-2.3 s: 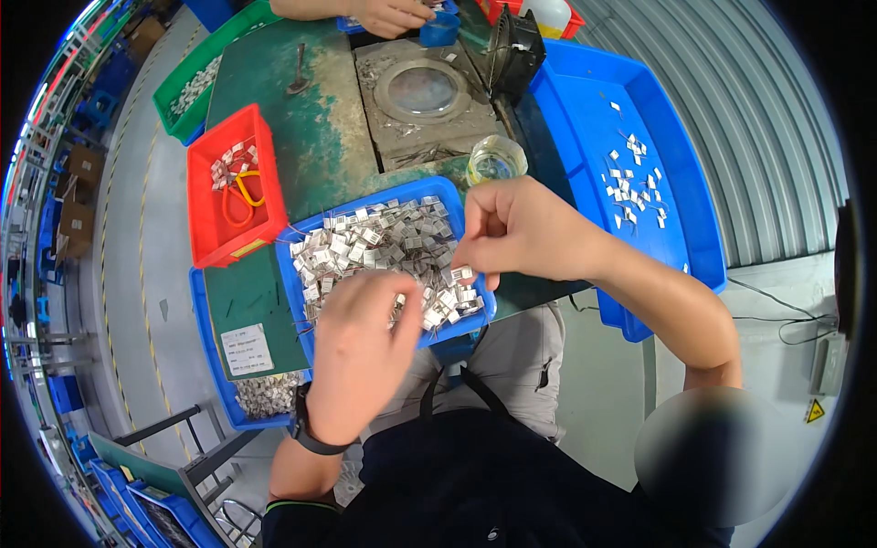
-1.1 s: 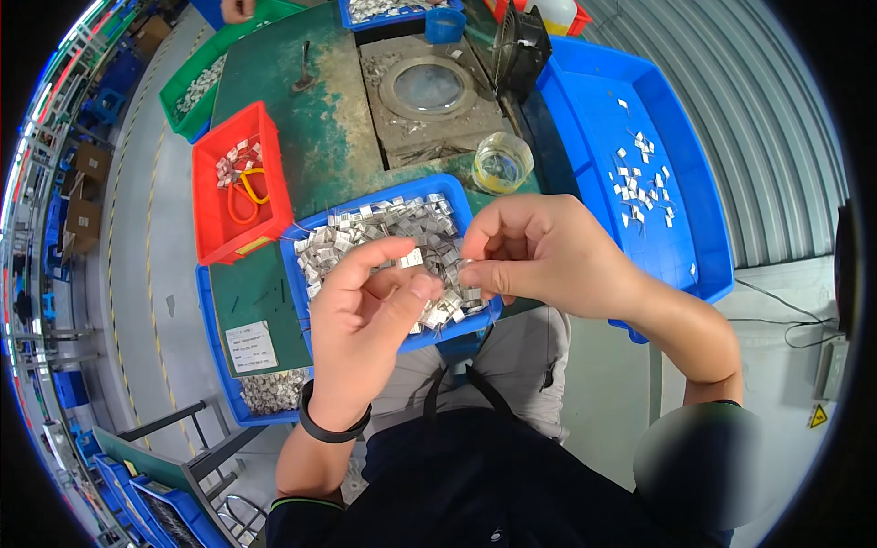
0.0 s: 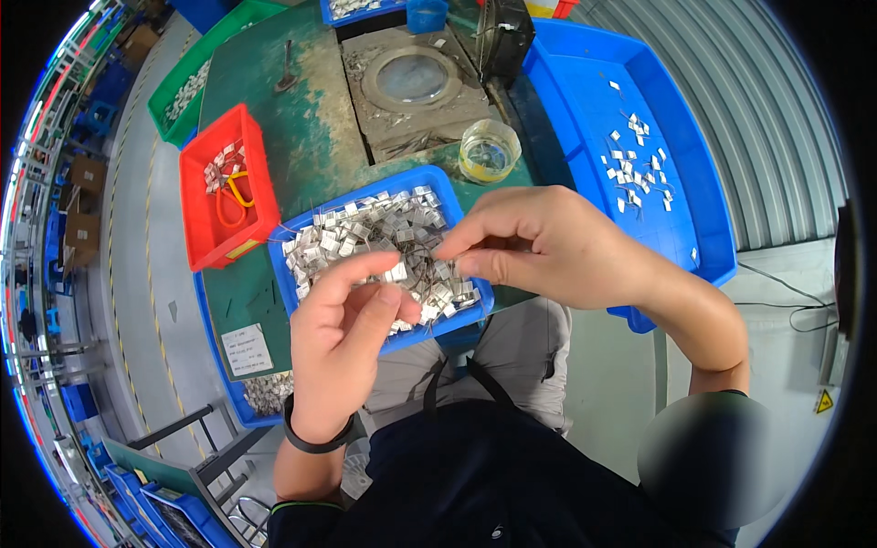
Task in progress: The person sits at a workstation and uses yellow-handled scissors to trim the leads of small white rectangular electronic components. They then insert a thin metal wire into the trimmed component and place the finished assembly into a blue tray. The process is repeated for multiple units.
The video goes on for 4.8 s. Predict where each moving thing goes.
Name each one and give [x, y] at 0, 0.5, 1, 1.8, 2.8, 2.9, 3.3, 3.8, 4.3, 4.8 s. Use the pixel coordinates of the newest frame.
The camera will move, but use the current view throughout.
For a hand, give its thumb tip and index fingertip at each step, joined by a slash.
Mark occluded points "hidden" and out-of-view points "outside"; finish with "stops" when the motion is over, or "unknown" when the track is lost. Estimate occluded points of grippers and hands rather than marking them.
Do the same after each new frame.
small white component with wire leads: [445, 258] [488, 138] hidden hidden [648, 115] hidden hidden hidden hidden hidden
small white component with wire leads: [396, 273] [436, 370] [417, 370] [434, 382] [472, 307] [490, 306] [485, 296] [497, 311] [512, 266] [496, 141]
left hand: [397, 299]/[394, 266] [424, 378]/[430, 367] [416, 382]/[387, 360] [427, 390]/[416, 372] [457, 323]/[464, 300] [470, 319]/[484, 300] [467, 320]/[468, 296] [466, 328]/[440, 295] [442, 369]/[421, 341] [449, 398]/[442, 384]
right hand: [473, 263]/[459, 250] [505, 140]/[503, 138] [448, 73]/[444, 74] [435, 78]/[437, 76] [638, 144]/[627, 127] [594, 206]/[579, 189] [500, 293]/[482, 295] [514, 306]/[495, 299] [529, 256]/[519, 254] [507, 139]/[509, 138]

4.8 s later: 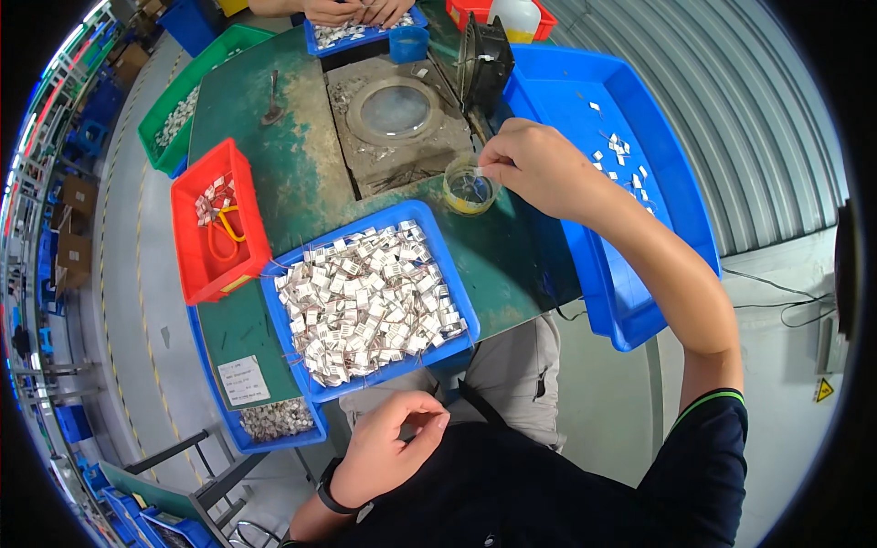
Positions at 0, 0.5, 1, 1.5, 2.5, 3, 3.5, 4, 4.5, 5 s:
small white component with wire leads: [478, 171] [419, 113] [406, 103] [621, 140] hidden hidden hidden hidden hidden hidden
small white component with wire leads: hidden hidden hidden hidden [425, 256] [426, 252] [438, 266] [447, 286] [475, 241] [437, 253]
small white component with wire leads: hidden hidden hidden hidden [418, 273] [391, 293] [378, 287] [379, 300] [412, 307] [420, 312]
left hand: [441, 422]/[434, 409] [404, 334]/[403, 298] [400, 335]/[403, 316] [391, 297]/[383, 283] [397, 294]/[387, 263] [405, 302]/[396, 277] [400, 286]/[387, 274] [416, 302]/[402, 289] [398, 314]/[388, 296] [414, 322]/[404, 304]
right hand: [489, 169]/[491, 168] [430, 114]/[434, 112] [415, 105]/[421, 105] [603, 163]/[598, 149] [433, 243]/[430, 252] [433, 254]/[427, 242] [451, 274]/[449, 264] [464, 291]/[460, 285] [488, 244]/[472, 243] [441, 301]/[424, 245]

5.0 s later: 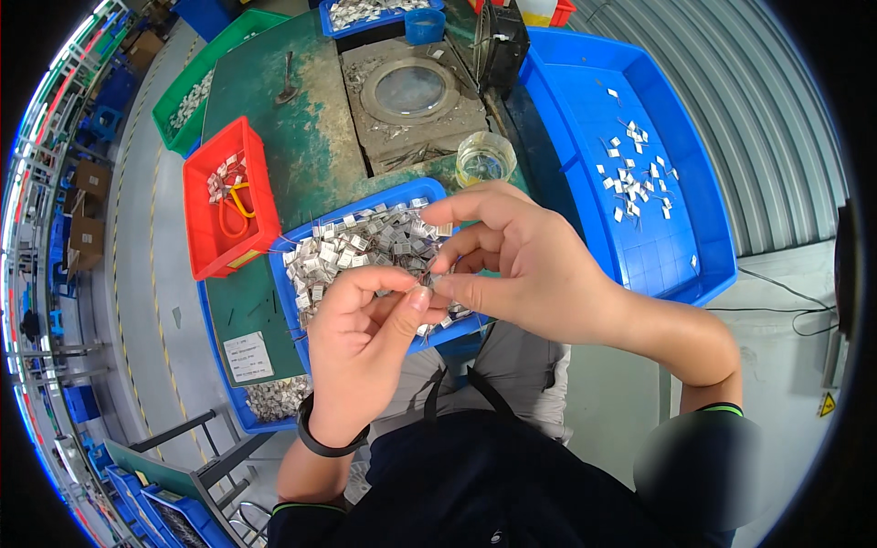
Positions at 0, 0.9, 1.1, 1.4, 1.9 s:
small white component with wire leads: [426, 289] [438, 300] [441, 303] [441, 302] hidden
left hand: [420, 299]/[410, 280] [431, 309]/[409, 290] [433, 310]/[408, 291] [435, 303]/[414, 285] [459, 151]/[457, 139]
right hand: [448, 279]/[432, 221] [449, 276]/[433, 213] [448, 285]/[428, 213] [471, 236]/[458, 197] [516, 145]/[511, 131]

